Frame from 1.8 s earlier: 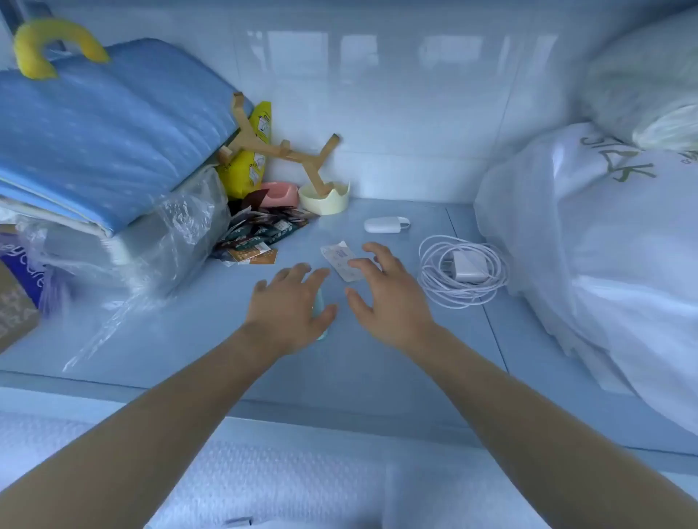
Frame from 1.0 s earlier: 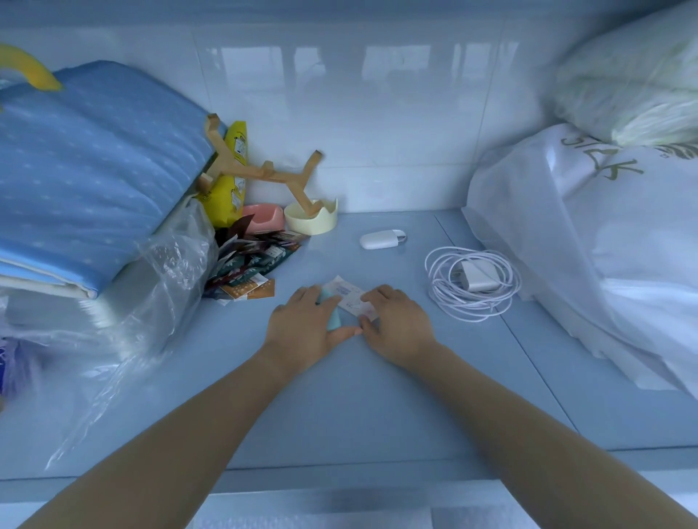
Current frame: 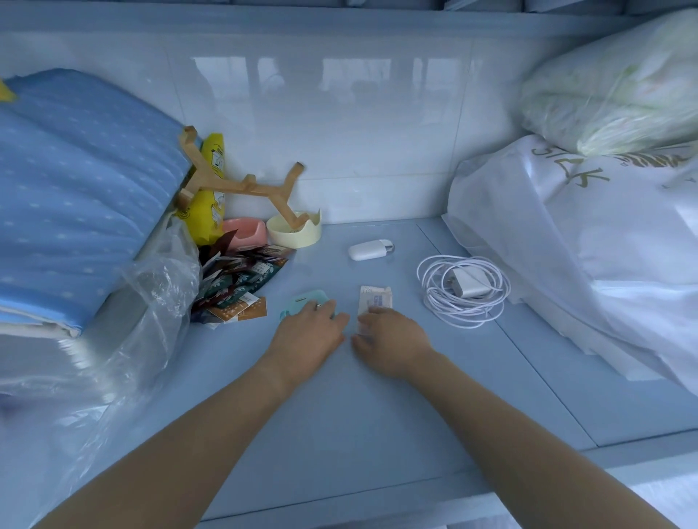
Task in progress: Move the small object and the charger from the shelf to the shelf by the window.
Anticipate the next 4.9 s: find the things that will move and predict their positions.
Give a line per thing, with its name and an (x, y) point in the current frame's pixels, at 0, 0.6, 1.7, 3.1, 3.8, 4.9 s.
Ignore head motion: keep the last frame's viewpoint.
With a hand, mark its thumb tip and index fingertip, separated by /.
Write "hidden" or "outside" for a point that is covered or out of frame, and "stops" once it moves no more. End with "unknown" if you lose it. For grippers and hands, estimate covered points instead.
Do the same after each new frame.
small mint-green case: (306, 304) (315, 313) (358, 320) hidden hidden hidden
flat white sachet: (375, 302) (381, 319) (405, 325) hidden hidden hidden
left hand: (341, 329)/(338, 314) (327, 337)/(339, 323) (368, 342)/(386, 317) unknown
right hand: (358, 334)/(363, 330) (393, 344)/(372, 322) (414, 349)/(401, 336) unknown

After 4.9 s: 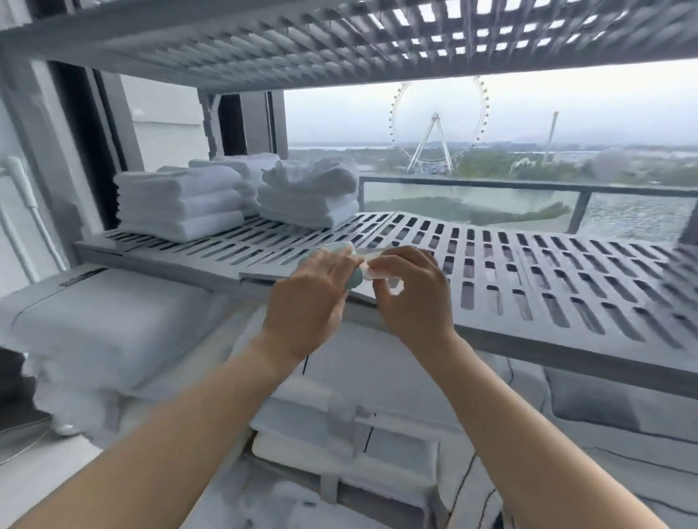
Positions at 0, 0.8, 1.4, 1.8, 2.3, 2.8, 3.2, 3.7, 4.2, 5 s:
small mint-green case: (347, 273) (406, 280) (397, 267) (397, 267) hidden hidden hidden hidden hidden hidden
flat white sachet: (381, 272) (452, 278) (460, 283) hidden hidden hidden hidden hidden hidden hidden
left hand: (343, 288)/(356, 254) (424, 289)/(429, 267) (354, 308)/(345, 282) outside unknown
right hand: (381, 275)/(370, 271) (438, 286)/(437, 274) (360, 291)/(354, 276) outside unknown

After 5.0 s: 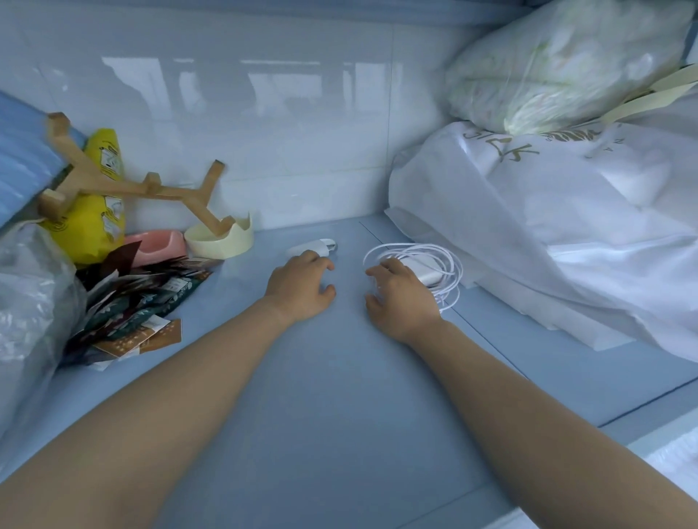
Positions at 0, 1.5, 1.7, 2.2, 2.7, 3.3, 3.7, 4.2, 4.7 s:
small white oval device: (312, 249) (338, 296) (342, 295) (337, 296) (341, 297) (345, 311) (381, 319) outside hidden
white charger with coiled cable: (420, 272) (416, 277) (408, 285) (403, 299) (405, 303) (408, 326) (445, 346) outside hidden
left hand: (332, 284)/(330, 263) (351, 320)/(352, 289) (356, 310)/(354, 277) (346, 309)/(348, 289) (349, 312)/(358, 295) (352, 334)/(370, 310) (382, 347)/(415, 323) outside unknown
right hand: (372, 293)/(369, 268) (387, 308)/(384, 311) (382, 302)/(384, 266) (382, 320)/(390, 267) (383, 334)/(406, 285) (402, 358)/(406, 314) (448, 380)/(442, 327) outside unknown

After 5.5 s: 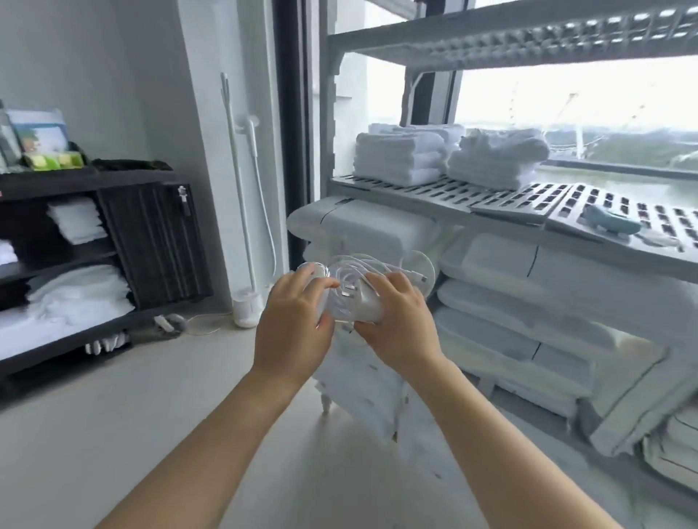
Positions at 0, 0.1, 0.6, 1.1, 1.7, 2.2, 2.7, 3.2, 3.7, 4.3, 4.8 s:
small white oval device: (316, 284) (358, 250) (512, 193) (645, 159) hidden hidden (680, 195) (676, 195) (685, 193) (677, 188) (670, 184)
white charger with coiled cable: (363, 290) (394, 269) (519, 229) (623, 182) (646, 218) (654, 221) (650, 221) (651, 222) (651, 218) (679, 218) (679, 218)
left hand: (321, 314)/(335, 285) (358, 282)/(370, 257) (495, 228)/(509, 210) (615, 185)/(627, 167) (658, 200)/(661, 197) (655, 218)/(640, 204) (656, 223)/(643, 210) (651, 225)/(646, 208) (658, 220)/(655, 208) (626, 200)/(622, 180) (516, 176)/(509, 154)
right hand: (357, 320)/(360, 274) (390, 292)/(395, 252) (520, 236)/(529, 204) (636, 191)/(646, 161) (666, 223)/(669, 201) (666, 225)/(667, 202) (663, 227)/(667, 202) (663, 226)/(670, 203) (663, 224)/(669, 202) (633, 192)/(632, 175) (522, 172)/(520, 156)

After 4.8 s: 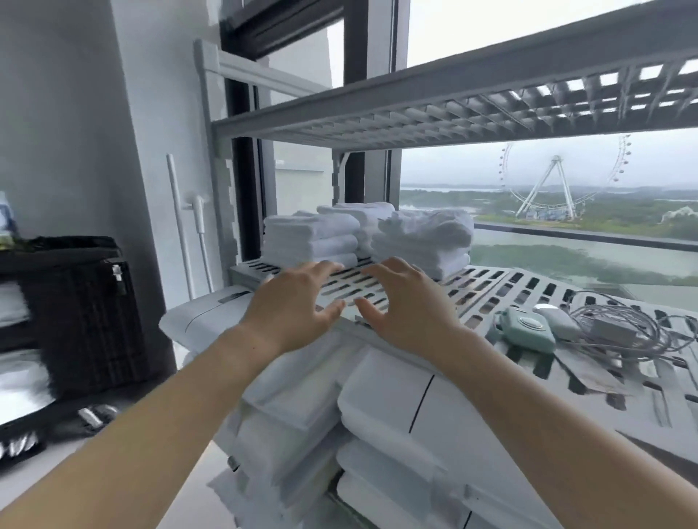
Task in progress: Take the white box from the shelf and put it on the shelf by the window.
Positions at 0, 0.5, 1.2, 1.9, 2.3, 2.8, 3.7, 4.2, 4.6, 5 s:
left hand: (347, 299)/(344, 265) (92, 329)/(99, 288) unknown
right hand: (354, 294)/(361, 268) (91, 318)/(107, 283) unknown

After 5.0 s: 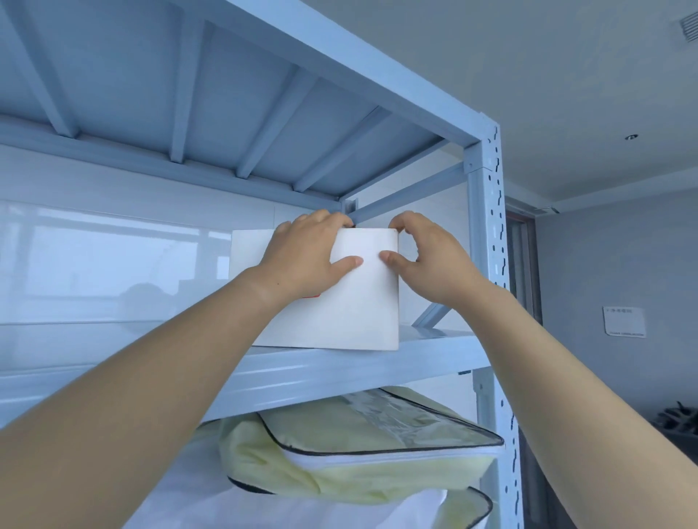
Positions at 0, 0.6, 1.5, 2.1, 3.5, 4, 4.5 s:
white open box with red label: (322, 290) (342, 314) hidden hidden hidden hidden hidden
left hand: (360, 255)/(350, 223) (368, 267)/(354, 221) unknown
right hand: (382, 250)/(388, 231) (427, 265)/(429, 238) unknown

